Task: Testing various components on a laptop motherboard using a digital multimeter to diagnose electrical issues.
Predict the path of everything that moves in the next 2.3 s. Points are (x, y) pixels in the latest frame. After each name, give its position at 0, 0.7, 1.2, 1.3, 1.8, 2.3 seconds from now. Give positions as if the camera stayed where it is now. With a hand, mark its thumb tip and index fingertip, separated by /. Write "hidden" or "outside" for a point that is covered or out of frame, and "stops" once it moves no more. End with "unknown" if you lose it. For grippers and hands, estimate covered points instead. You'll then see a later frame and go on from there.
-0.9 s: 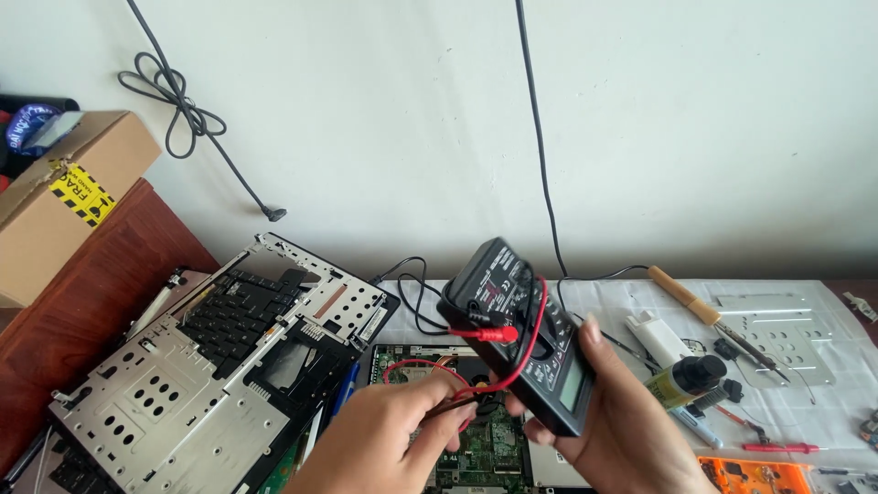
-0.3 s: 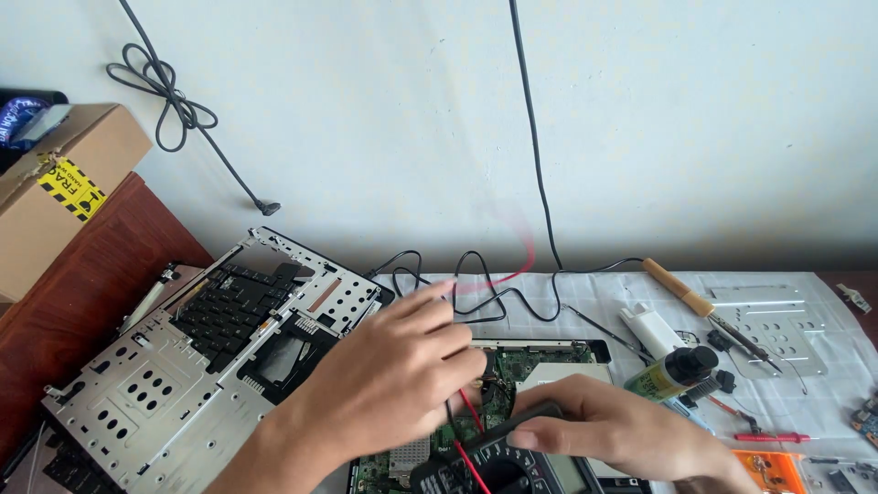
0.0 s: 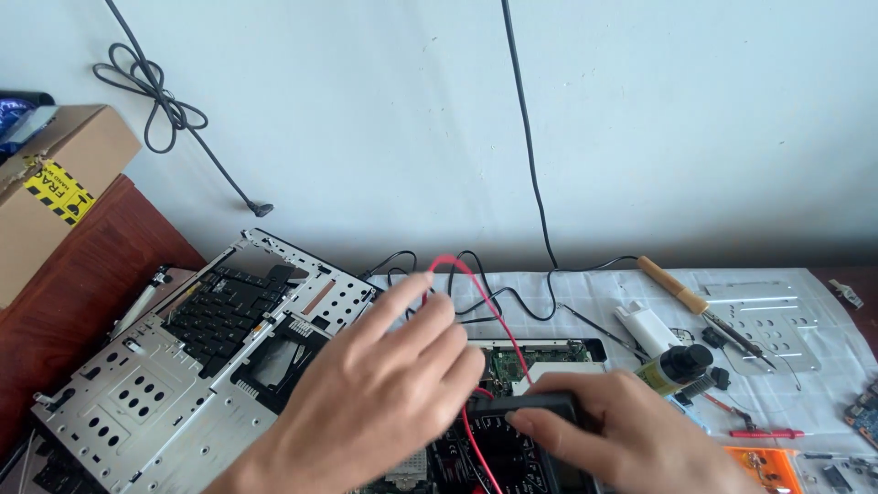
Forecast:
black digital multimeter: (510, 446) (551, 345) (572, 302) (590, 311) (513, 427) (554, 377)
red and black test leads: (469, 391) (500, 384) (552, 374) (569, 376) (484, 409) (518, 361)
left hand: (454, 347)/(450, 356) (519, 446)/(509, 401) (531, 415)/(521, 435) (513, 420)/(504, 425) (452, 357)/(485, 371) (559, 385)/(550, 326)
right hand: (513, 415)/(533, 438) (564, 383)/(583, 345) (659, 297)/(596, 305) (664, 292)/(592, 277) (533, 411)/(520, 411) (572, 369)/(552, 337)

